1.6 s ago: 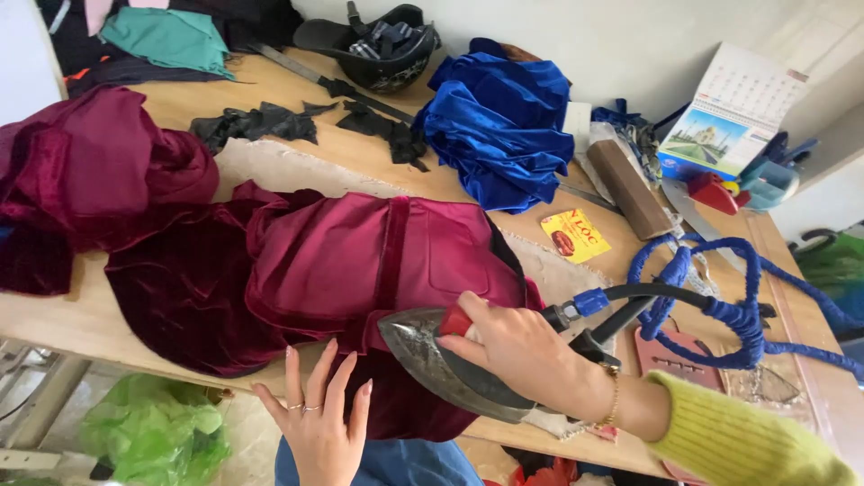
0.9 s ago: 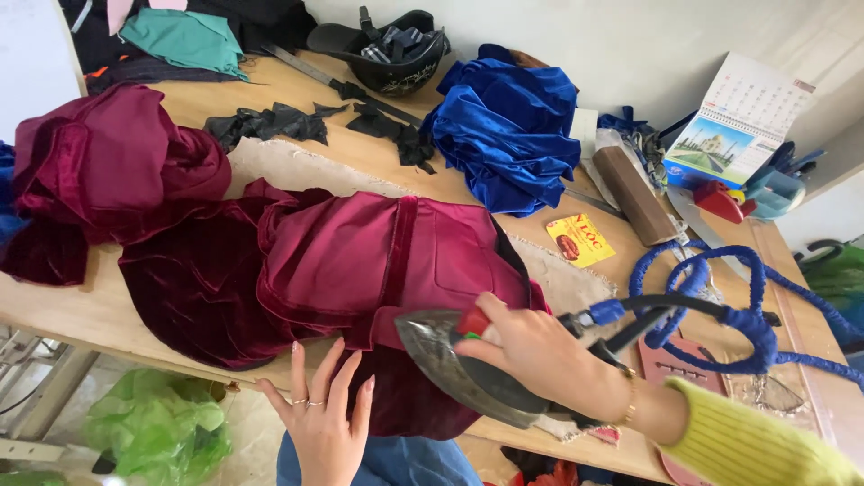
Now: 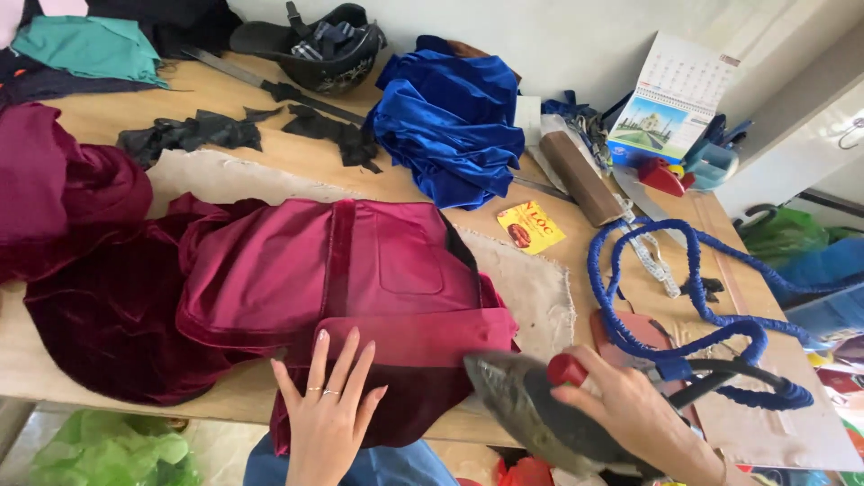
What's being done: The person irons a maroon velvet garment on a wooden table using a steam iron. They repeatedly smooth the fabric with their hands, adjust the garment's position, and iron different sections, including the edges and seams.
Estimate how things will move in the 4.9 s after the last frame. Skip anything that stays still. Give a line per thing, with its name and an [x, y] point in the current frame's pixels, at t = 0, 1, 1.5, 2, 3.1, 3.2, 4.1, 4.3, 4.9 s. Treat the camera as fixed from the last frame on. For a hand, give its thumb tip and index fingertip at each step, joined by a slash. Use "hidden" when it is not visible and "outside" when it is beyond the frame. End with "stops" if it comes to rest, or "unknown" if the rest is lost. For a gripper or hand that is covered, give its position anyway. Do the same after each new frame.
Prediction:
steam iron with red handle: [567, 412] [534, 404] [659, 413] [655, 398] [705, 410] stops
maroon velvet garment: [283, 297] [283, 297] [283, 297] [283, 297] [283, 297] [283, 297] [315, 311] [316, 304] [323, 310]
maroon fabric strip: [412, 337] [412, 337] [412, 337] [412, 337] [559, 286] [540, 293] [567, 274] stops
left hand: [384, 386]/[372, 343] [309, 366]/[317, 342] unknown
right hand: [553, 392]/[566, 369] [530, 385]/[539, 365] [674, 368]/[664, 379] [664, 360]/[661, 364] [601, 279]/[617, 233] [568, 308]/[556, 266] [510, 289]/[502, 277] [502, 266]/[492, 260] [488, 271]/[494, 242]

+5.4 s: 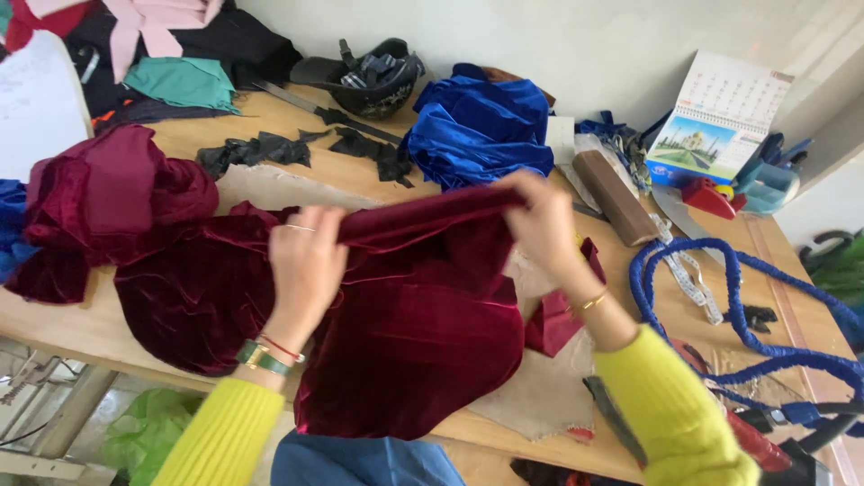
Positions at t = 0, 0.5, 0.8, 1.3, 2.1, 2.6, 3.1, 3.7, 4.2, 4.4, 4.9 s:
maroon velvet garment: [351, 297] [372, 262] [362, 287] [358, 301] [349, 304] stops
maroon fabric strip: [556, 319] [556, 319] [556, 319] [556, 319] [556, 319] [556, 319] [578, 297] [508, 423] [476, 427] [437, 437] [441, 380]
left hand: [337, 251]/[341, 217] [310, 205]/[292, 196] [266, 194]/[262, 184] [256, 305]/[271, 290] [261, 315]/[265, 296] [381, 359]/[388, 304] [419, 404]/[413, 342] [512, 478]/[471, 390] [446, 429]/[440, 423] [385, 404]/[381, 402] [357, 339]/[363, 350]
right hand: [506, 207]/[487, 183] [583, 150]/[579, 133] [574, 239]/[557, 224] [547, 336]/[518, 303] [548, 332]/[537, 314] [493, 331]/[493, 294] [559, 354]/[553, 345] [487, 442]/[490, 437] [455, 463]/[452, 439] outside/[514, 471] [528, 388]/[531, 388]

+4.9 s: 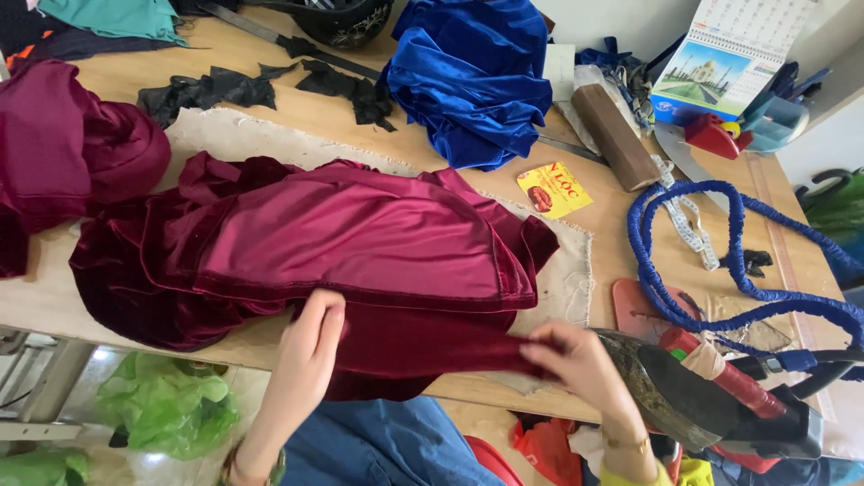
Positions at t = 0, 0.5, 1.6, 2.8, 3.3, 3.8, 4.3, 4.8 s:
steam iron with red handle: [702, 392] [702, 392] [702, 392] [553, 352] [385, 324] [475, 333] [487, 332] [377, 313]
maroon fabric strip: [432, 351] [422, 282] [413, 298] [305, 319] stops
left hand: [339, 310]/[346, 320] [339, 286]/[339, 278] [384, 339]/[368, 286] [222, 440]/[197, 411] [250, 429]/[228, 406] [273, 409]/[261, 386] [293, 401]/[280, 378] [298, 394]/[285, 374]
right hand: [524, 350]/[527, 350] [527, 304]/[529, 304] [462, 350]/[473, 298] [547, 336]/[567, 300] [358, 304]/[401, 280] [457, 317]/[496, 317] [475, 336]/[499, 290] [343, 310]/[390, 285]

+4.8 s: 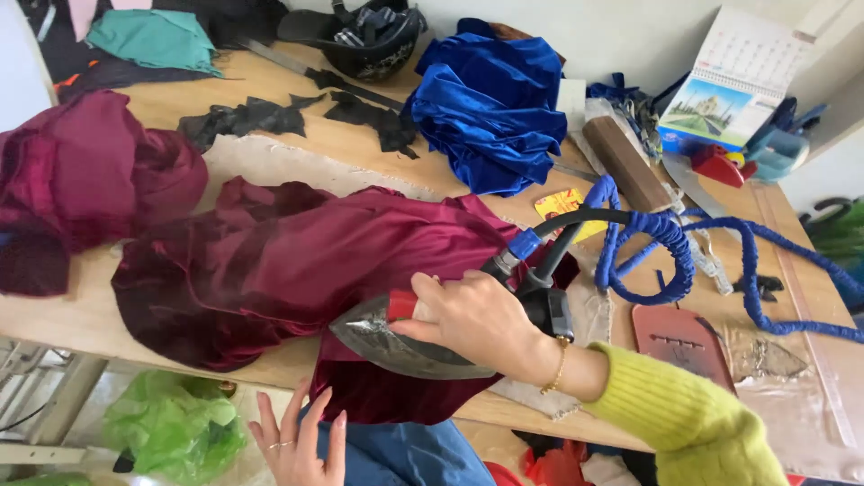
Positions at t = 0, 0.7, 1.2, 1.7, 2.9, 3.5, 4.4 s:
steam iron with red handle: [439, 332] [491, 365] [443, 319] [414, 293] [711, 383] [746, 407] [746, 407]
maroon velvet garment: [331, 277] [331, 277] [331, 277] [331, 277] [331, 277] [331, 277] [377, 285]
maroon fabric strip: [337, 343] [337, 343] [337, 343] [337, 343] [337, 343] [530, 360] [602, 281]
left hand: [339, 414]/[327, 394] [342, 414]/[331, 392] [345, 408]/[340, 395] [313, 424]/[306, 414] [348, 334]/[335, 322] [545, 446]/[553, 432] [355, 278]/[361, 271]
right hand: [395, 330]/[439, 306] [495, 332]/[514, 300] unknown

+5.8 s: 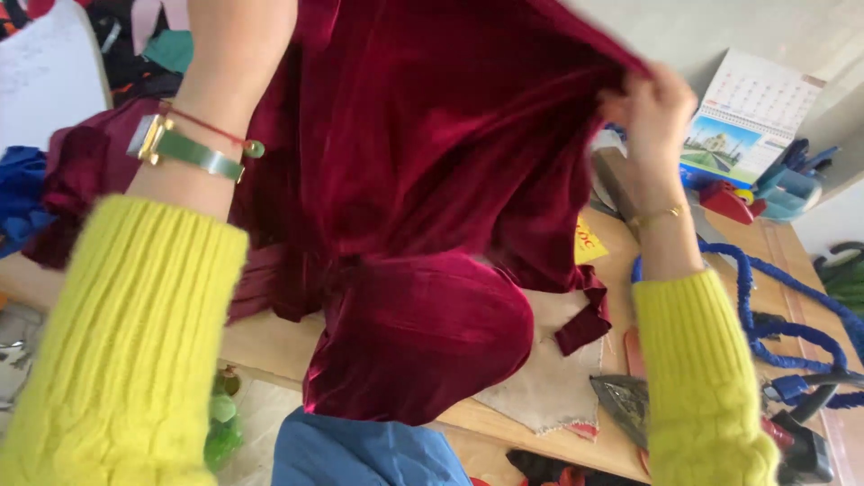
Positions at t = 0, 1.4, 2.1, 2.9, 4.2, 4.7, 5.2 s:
maroon velvet garment: [412, 203] [376, 277] [368, 271] stops
maroon fabric strip: [586, 313] [586, 313] [580, 313] [530, 447] [484, 286] [474, 294] [470, 293]
left hand: [307, 36]/[309, 29] [316, 319]/[326, 294] [472, 363]/[477, 309] [505, 456]/[506, 387] [378, 282]/[378, 277] [399, 348]/[389, 333] [436, 361]/[426, 307]
right hand: [633, 80]/[622, 67] [548, 348]/[546, 319] [593, 288]/[590, 278] [506, 443]/[489, 432] [583, 306]/[581, 300] [546, 345]/[542, 318] [494, 381]/[499, 328]

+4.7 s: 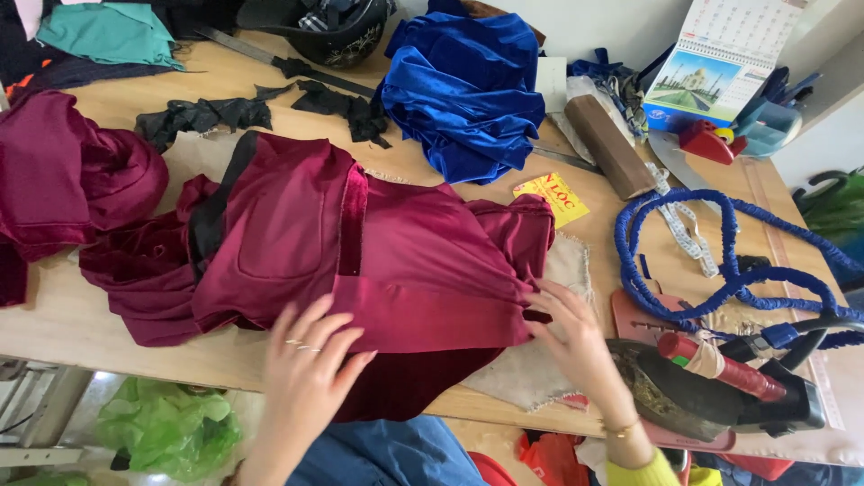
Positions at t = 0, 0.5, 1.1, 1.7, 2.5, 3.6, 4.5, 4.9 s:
steam iron with red handle: [705, 387] [705, 387] [686, 389] [447, 352] [476, 352] [379, 336] [585, 390] [704, 403]
maroon fabric strip: [429, 313] [425, 310] [209, 343] stops
left hand: [371, 350]/[358, 335] [414, 355]/[397, 301] [292, 377]/[261, 333] [268, 438]/[245, 396] [267, 428]/[252, 396] [267, 405]/[254, 386] [325, 344]/[314, 326] [340, 321]/[335, 324]
right hand: [529, 324]/[523, 295] [479, 364]/[478, 311] [666, 365]/[690, 330] [440, 336]/[467, 318] [470, 326]/[489, 290] [356, 326]/[380, 266] [601, 357]/[589, 342] [734, 361]/[719, 347]

